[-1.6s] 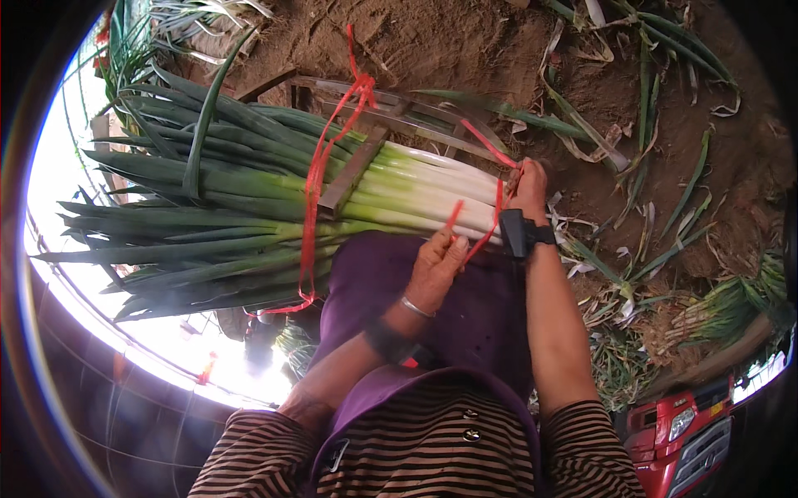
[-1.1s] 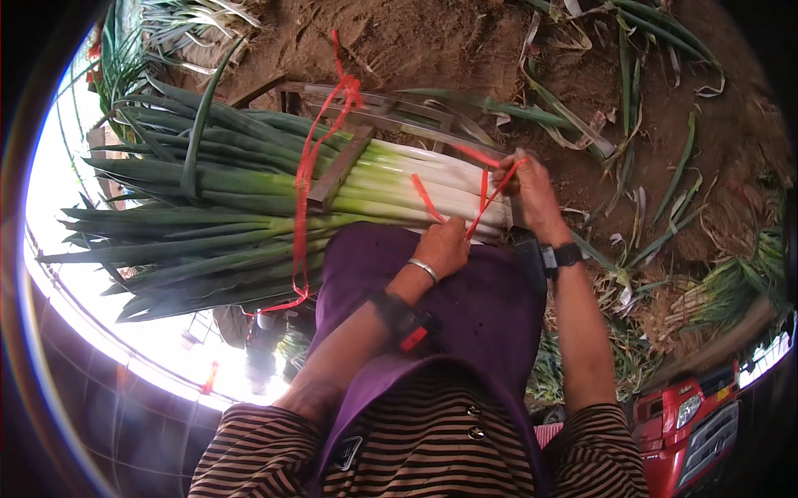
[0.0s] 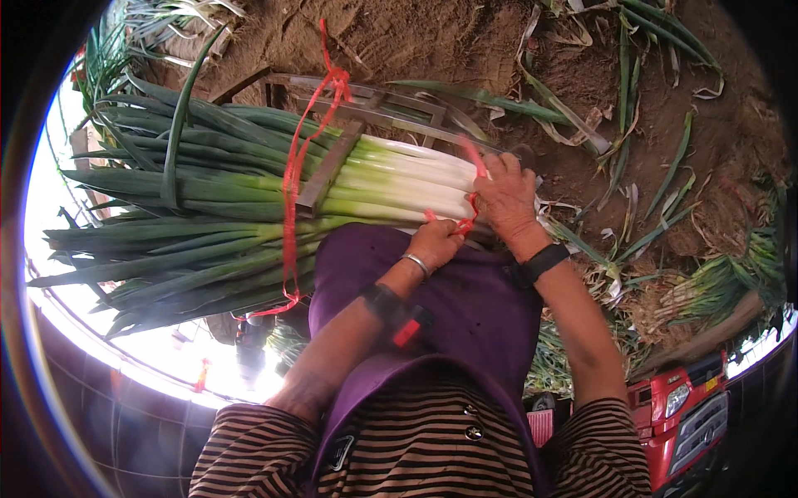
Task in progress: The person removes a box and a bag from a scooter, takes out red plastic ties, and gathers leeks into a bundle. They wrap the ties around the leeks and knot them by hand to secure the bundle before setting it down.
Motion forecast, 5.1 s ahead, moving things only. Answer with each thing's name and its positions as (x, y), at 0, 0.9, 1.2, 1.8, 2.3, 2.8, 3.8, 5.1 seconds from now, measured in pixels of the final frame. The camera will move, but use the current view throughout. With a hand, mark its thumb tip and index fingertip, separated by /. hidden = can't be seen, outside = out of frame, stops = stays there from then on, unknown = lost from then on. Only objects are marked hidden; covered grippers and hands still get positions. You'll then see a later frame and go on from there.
short red plastic tie: (474, 202) (464, 189) (461, 186) (476, 188) (468, 210) (472, 210) (473, 201) (489, 213)
left hand: (460, 235)/(454, 236) (463, 239)/(459, 239) (459, 244)/(456, 241) (458, 218)/(457, 227) (473, 184)/(464, 183) (484, 253)/(492, 245) (502, 234)/(505, 231) (507, 226)/(511, 217)
right hand: (487, 189)/(483, 182) (497, 146)/(486, 155) (494, 146)/(484, 154) (517, 145)/(505, 153) (456, 247)/(454, 240) (403, 219)/(404, 210) (473, 194)/(477, 187) (480, 182)/(483, 165)

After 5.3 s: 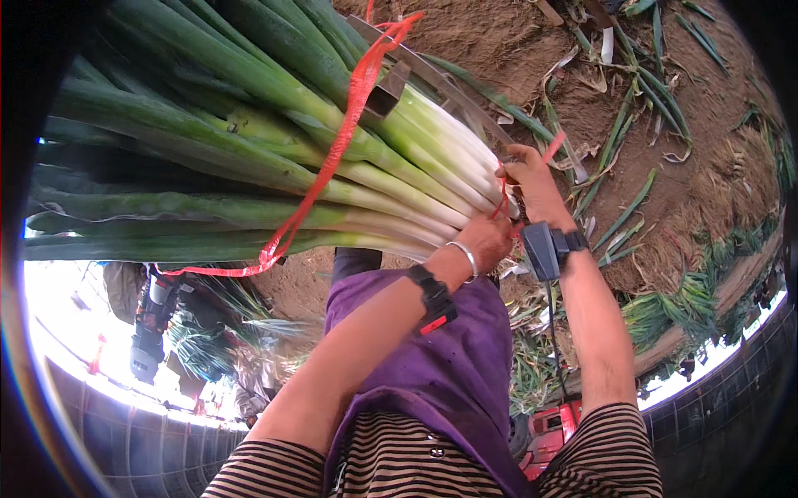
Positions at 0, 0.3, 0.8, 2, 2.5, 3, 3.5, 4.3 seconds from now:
short red plastic tie: (504, 193) (508, 187) (529, 172) (511, 199) (504, 191) (501, 193) (497, 193) (479, 205)
left hand: (497, 240)/(505, 234) (504, 189)/(503, 183) (543, 155)/(540, 157) (459, 231)/(477, 193) (493, 176)/(497, 171) (482, 220)/(475, 217) (474, 230)/(471, 227) (347, 316)/(348, 305)
right hand: (506, 166)/(509, 152) (568, 160)/(563, 136) (557, 164)/(556, 144) (510, 195)/(508, 192) (504, 182)/(511, 176) (511, 170)/(511, 171) (506, 162)/(502, 160) (350, 205)/(368, 193)

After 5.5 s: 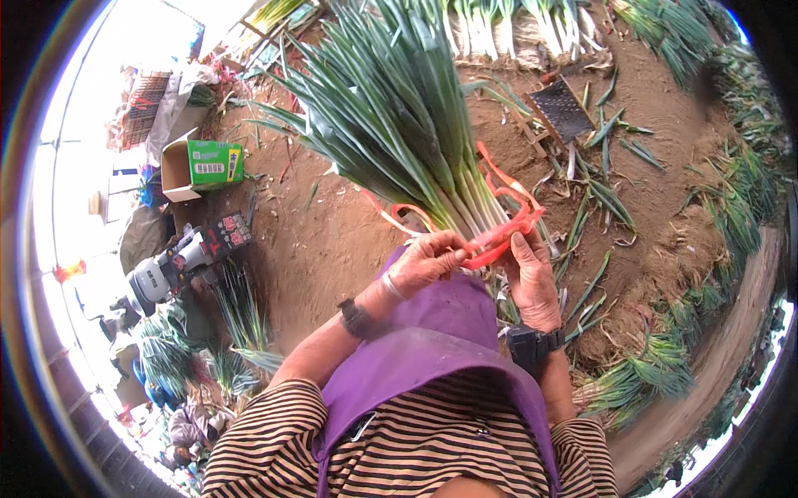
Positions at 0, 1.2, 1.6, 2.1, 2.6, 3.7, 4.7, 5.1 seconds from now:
looped red plastic tie: (493, 237) (518, 292) (523, 289) (534, 306) (528, 312) (381, 46) (392, 137) (392, 137)
long red plastic tie: hidden hidden hidden hidden hidden hidden (491, 299) (480, 277)
left hand: (463, 257)/(469, 257) (483, 353)/(498, 343) (416, 317)/(415, 306) (361, 275)/(358, 274) (377, 286)/(372, 285) (238, 132)/(233, 125) (392, 193)/(404, 197) (478, 263)/(488, 269)
right hand: (520, 231)/(509, 230) (548, 294)/(518, 292) (603, 303)/(604, 297) (637, 338)/(635, 331) (645, 345)/(647, 338) outside (538, 338)/(541, 330) (552, 355)/(555, 326)

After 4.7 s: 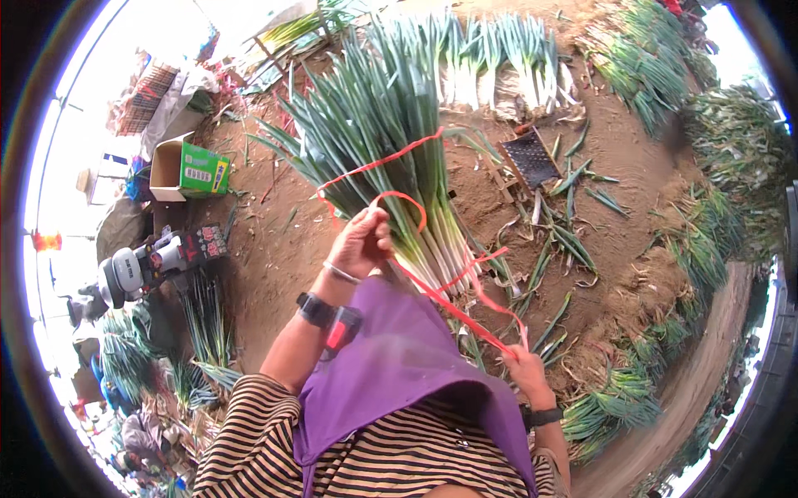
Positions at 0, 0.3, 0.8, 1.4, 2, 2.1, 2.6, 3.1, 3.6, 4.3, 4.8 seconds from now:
large bundle of leeks: (387, 162) (387, 162) (387, 162) (387, 162) (387, 162) (387, 162) (387, 162) (387, 162) (387, 162) (387, 162) (385, 143)
looped red plastic tie: (380, 162) (380, 162) (380, 162) (380, 162) (380, 162) (380, 162) (395, 173) (369, 99) outside (570, 146) hidden
long red plastic tie: (455, 311) (447, 287) (487, 335) (555, 264) (529, 196) (514, 177) (451, 168) (465, 117) (536, 111) (537, 186) (485, 148)
left hand: (378, 211)/(387, 216) (446, 274)/(454, 280) (417, 304)/(422, 293) (322, 248)/(327, 247) (310, 249)/(315, 247) (308, 251)/(313, 250) (346, 193)/(354, 198) (271, 166)/(276, 159) (306, 21)/(318, 23) (339, 196)/(341, 201) (320, 213)/(340, 208)
right hand: (498, 354)/(501, 347) (512, 368)/(514, 344) (559, 276)/(543, 281) (639, 189)/(632, 197) (559, 131)/(551, 146) (531, 115)/(525, 130) (443, 135)/(443, 146) (483, 65)/(476, 70) (593, 40)/(585, 37) (582, 151)/(580, 161) (472, 123)/(472, 135)

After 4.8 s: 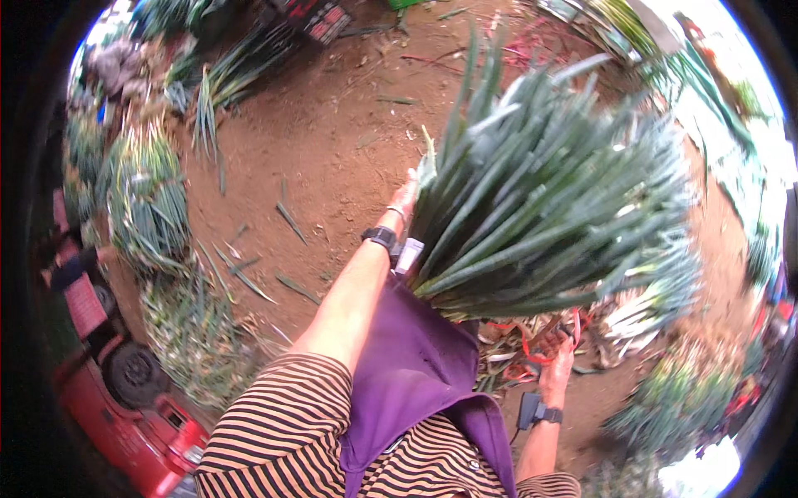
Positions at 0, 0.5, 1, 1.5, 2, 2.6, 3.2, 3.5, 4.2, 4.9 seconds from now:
large bundle of leeks: (524, 205) (533, 218) (540, 221) (548, 219) (539, 206) (541, 206) (515, 204) (512, 210) (526, 188) (511, 211)
long red plastic tie: (542, 355) (571, 302) (571, 302) (571, 301) (571, 300) (592, 265) (561, 208) (558, 208) (550, 199) (598, 282)
left hand: (402, 168)/(421, 183) (411, 179)/(420, 195) (436, 153)/(454, 156) (515, 206)/(495, 165) (491, 163)/(486, 150) (529, 177)/(480, 144) (489, 162)/(477, 138) (484, 156)/(471, 137) (500, 198)/(478, 141) (481, 186)/(473, 135)
right hand: (569, 336)/(557, 328) (575, 284)/(573, 279) (573, 296)/(572, 287) (546, 314)/(559, 302) (537, 292)/(551, 282) (544, 249)/(562, 238) (516, 207)/(536, 198) (514, 203)/(533, 194) (510, 195)/(529, 184) (592, 294)/(595, 288)

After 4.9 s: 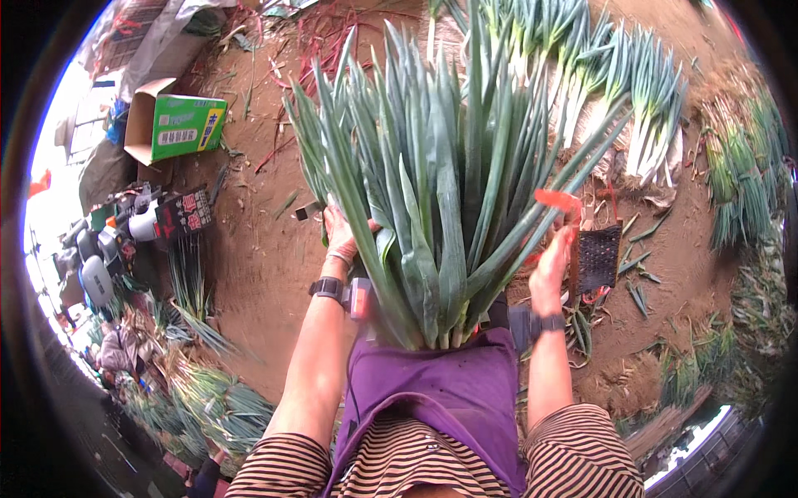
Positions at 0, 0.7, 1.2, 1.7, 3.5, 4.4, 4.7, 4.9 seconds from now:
large bundle of leeks: (424, 212) (413, 199) (404, 196) (392, 194) (381, 193) (392, 184) (397, 190) (397, 193)
long red plastic tie: (557, 202) (463, 226) (533, 154) (506, 163) (485, 178) (458, 116) (479, 130) (494, 169)
left hand: (373, 227)/(330, 195) (366, 221)/(357, 205) (350, 231)/(330, 209) (344, 235)/(329, 216) (380, 252)/(336, 223) (387, 203)/(338, 185) (383, 208)/(334, 186) (381, 215)/(332, 189)
right hand: (558, 226)/(562, 207) (482, 200)/(495, 178) (505, 174)/(488, 171) (473, 205)/(462, 196) (420, 213)/(441, 184) (423, 167)/(439, 150) (441, 168)/(450, 152) (439, 190)/(455, 168)

